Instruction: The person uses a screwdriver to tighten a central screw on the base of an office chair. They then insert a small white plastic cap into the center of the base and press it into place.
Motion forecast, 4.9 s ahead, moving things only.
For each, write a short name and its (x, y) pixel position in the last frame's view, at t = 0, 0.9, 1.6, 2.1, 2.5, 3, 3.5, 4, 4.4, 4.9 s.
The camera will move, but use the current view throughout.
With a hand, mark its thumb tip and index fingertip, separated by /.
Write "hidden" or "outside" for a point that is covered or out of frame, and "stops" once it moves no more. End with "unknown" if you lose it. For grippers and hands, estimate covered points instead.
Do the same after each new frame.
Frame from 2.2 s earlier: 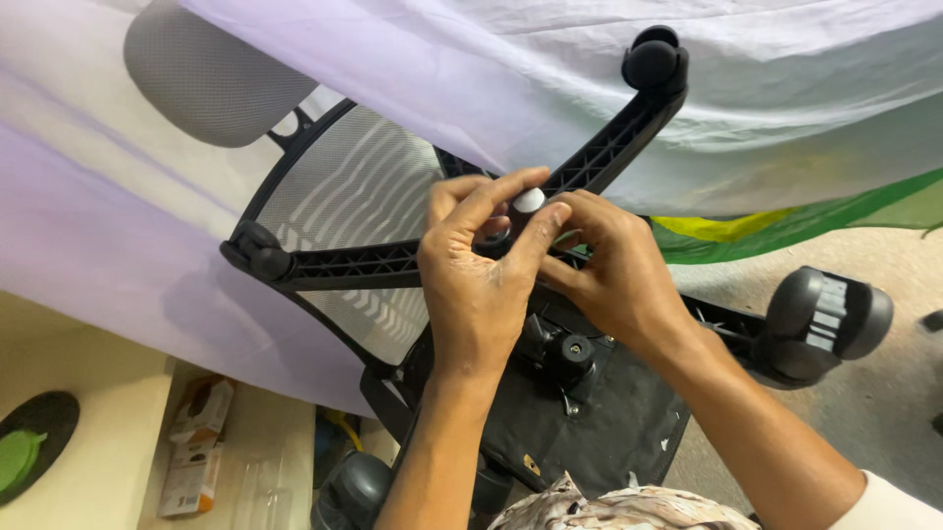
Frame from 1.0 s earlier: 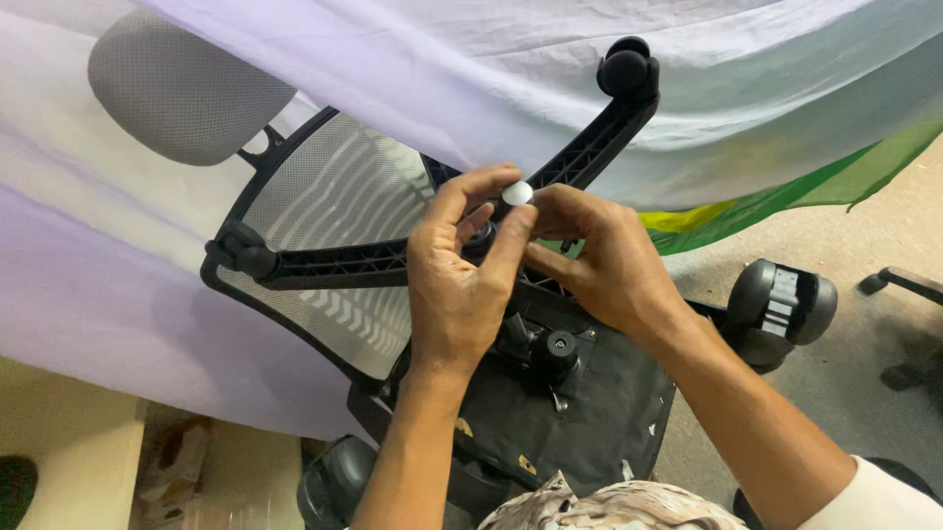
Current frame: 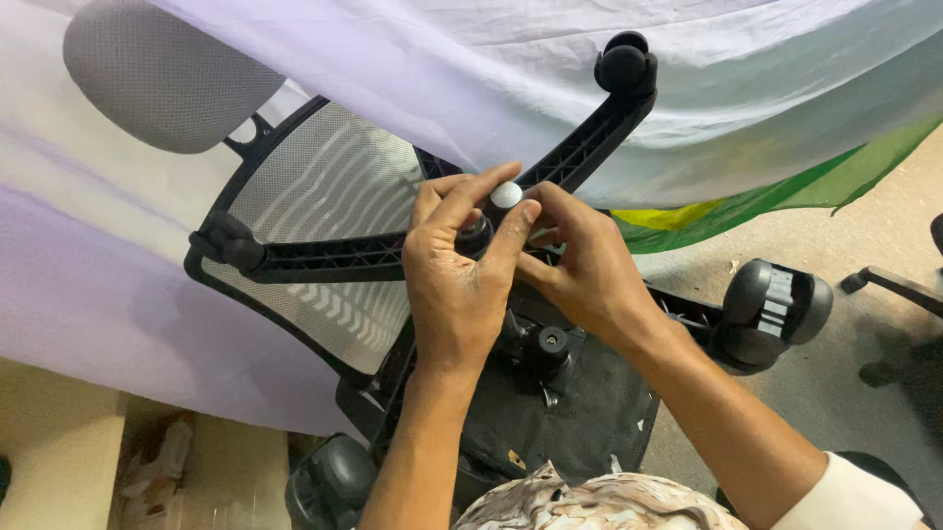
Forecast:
dark red screwdriver with white end cap: (504, 213) (501, 204) (510, 215) (509, 222) (508, 218) (502, 218) (512, 210) (520, 203) (520, 207) (522, 200)
left hand: (533, 212)/(513, 171) (515, 201)/(490, 149) (547, 223)/(516, 170) (538, 217)/(519, 174) (542, 220)/(509, 177) (539, 223)/(510, 182) (529, 209)/(519, 171) (522, 206)/(516, 174) (543, 203)/(531, 167) (545, 198)/(535, 169)
right hand: (503, 243)/(516, 207) (502, 255)/(503, 223) (515, 245)/(515, 222) (508, 256)/(520, 225) (514, 257)/(522, 218) (505, 256)/(513, 219) (516, 237)/(525, 216) (517, 235)/(522, 206) (512, 237)/(519, 221) (511, 237)/(510, 196)

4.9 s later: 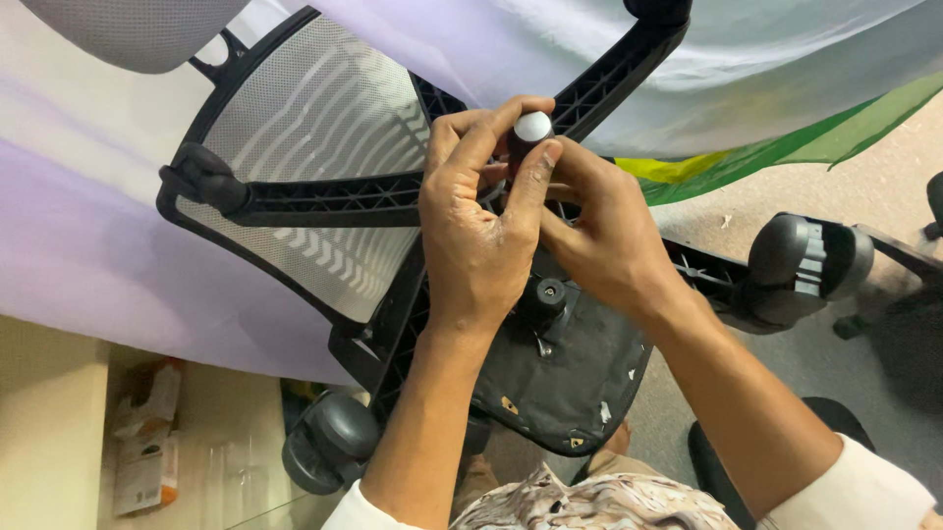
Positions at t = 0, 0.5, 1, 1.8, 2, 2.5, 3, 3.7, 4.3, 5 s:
dark red screwdriver with white end cap: (528, 150) (534, 147) (510, 164) (504, 160) (521, 161) (517, 185) (512, 173) (520, 174) (513, 176) (508, 169)
left hand: (555, 148)/(545, 112) (557, 155)/(528, 113) (547, 163)/(505, 137) (509, 154)/(486, 106) (484, 181)/(474, 122) (541, 204)/(517, 159) (511, 201)/(513, 165) (544, 216)/(518, 186) (533, 213)/(506, 186) (529, 208)/(522, 183)
right hand: (513, 194)/(513, 147) (514, 183)/(545, 155) (514, 196)/(522, 149) (510, 191)/(492, 145) (509, 195)/(519, 97) (509, 182)/(473, 139) (512, 136)/(479, 103) (491, 153)/(513, 105) (491, 159)/(491, 120) (482, 164)/(488, 116)

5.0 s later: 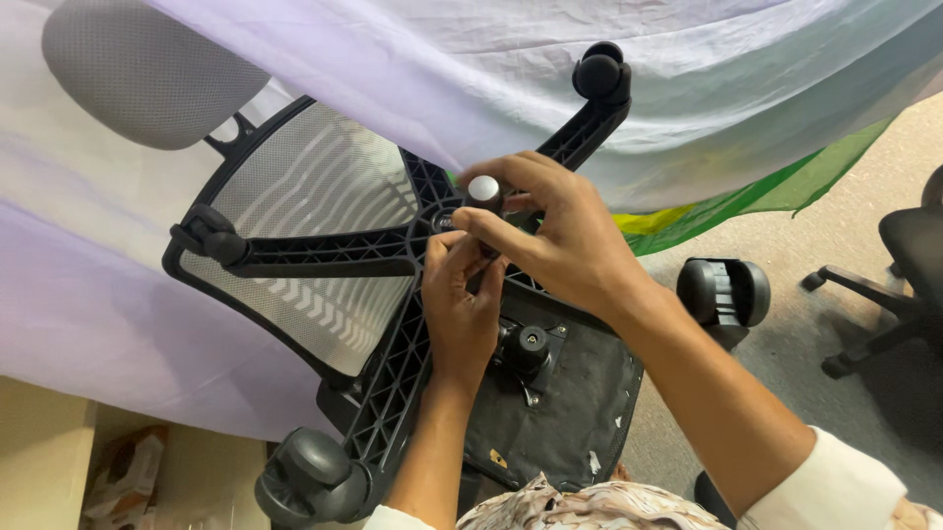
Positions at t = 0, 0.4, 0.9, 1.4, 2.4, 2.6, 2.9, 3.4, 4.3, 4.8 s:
dark red screwdriver with white end cap: (485, 221) (487, 225) (469, 225) (466, 227) (473, 225) (481, 227) (476, 223) (467, 221) (478, 219) (478, 217)
left hand: (507, 254)/(500, 232) (519, 262)/(481, 234) (507, 262)/(472, 227) (503, 259)/(468, 226) (489, 256)/(478, 233) (495, 260)/(480, 240) (487, 258)/(473, 229) (474, 254)/(466, 223) (486, 253)/(470, 230) (484, 254)/(467, 231)
right hand: (460, 217)/(464, 177) (461, 224)/(469, 185) (455, 223)/(448, 175) (465, 221)/(449, 178) (460, 233)/(450, 187) (459, 243)/(461, 202) (462, 216)/(444, 173) (470, 209)/(450, 172) (472, 211)/(461, 172) (468, 228)/(450, 165)

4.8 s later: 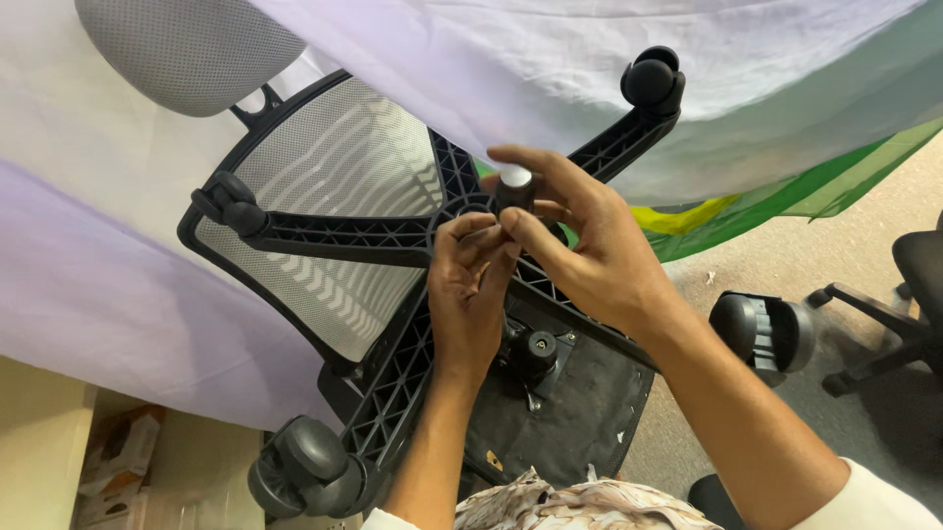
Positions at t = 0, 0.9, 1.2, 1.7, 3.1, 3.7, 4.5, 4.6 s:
dark red screwdriver with white end cap: (511, 208) (519, 214) (511, 213) (527, 217) (556, 212) (563, 216) (567, 218) (577, 216)
left hand: (512, 246)/(496, 221) (526, 251)/(521, 224) (530, 255)/(520, 219) (528, 250)/(522, 228) (577, 199)/(563, 170) (573, 208)/(555, 148) (599, 210)/(572, 163) (599, 213)/(577, 155)
right hand: (502, 217)/(489, 151) (506, 225)/(505, 167) (515, 221)/(507, 159) (525, 225)/(512, 173) (558, 263)/(553, 218) (559, 268)/(545, 234) (565, 267)/(563, 218) (560, 268)/(560, 226)

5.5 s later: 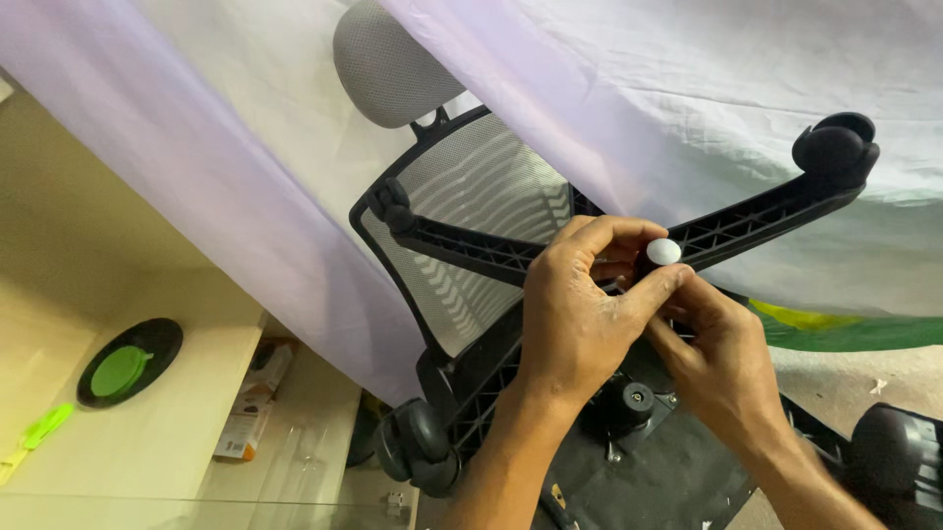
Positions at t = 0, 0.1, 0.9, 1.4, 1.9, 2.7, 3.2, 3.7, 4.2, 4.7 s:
dark red screwdriver with white end cap: (656, 268) (651, 264) (655, 264) (646, 258) (640, 252) (635, 249) (632, 254) (636, 257) (629, 254) (651, 251)
left hand: (682, 268)/(664, 239) (670, 265)/(662, 227) (682, 270)/(667, 232) (681, 252)/(664, 222) (680, 249)/(669, 211) (646, 243)/(650, 201) (660, 247)/(651, 216) (674, 251)/(654, 217) (660, 259)/(638, 217) (604, 254)/(611, 211)
right hand: (643, 312)/(643, 282) (639, 309)/(641, 268) (644, 311)/(654, 278) (629, 300)/(645, 263) (636, 291)/(642, 262) (633, 291)/(624, 264) (632, 292)/(631, 261) (627, 288)/(629, 260) (625, 278)/(632, 246) (639, 283)/(649, 248)

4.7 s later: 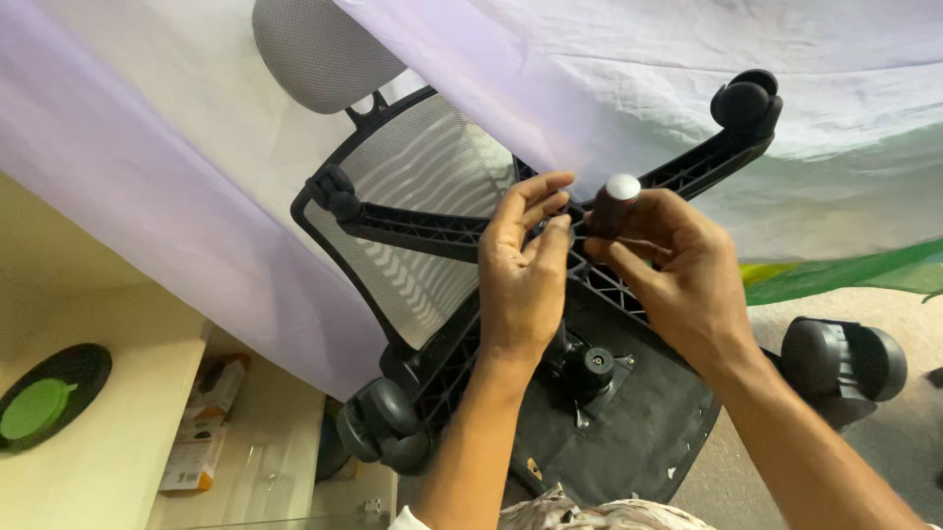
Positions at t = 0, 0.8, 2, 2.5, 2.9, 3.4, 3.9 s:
dark red screwdriver with white end cap: (609, 213) (572, 206) (527, 219) (529, 214) (530, 212) (516, 221) (511, 221)
left hand: (566, 218)/(569, 176) (558, 260)/(567, 236) (546, 236)/(532, 220) (551, 238)/(527, 220) (552, 244)/(534, 219) (541, 243)/(521, 218) (536, 240)/(506, 217)
right hand: (600, 245)/(607, 211) (570, 215)/(575, 141) (530, 223)/(505, 168) (515, 216)/(511, 168) (515, 218)/(537, 171) (495, 218)/(498, 183) (493, 221)/(505, 183)

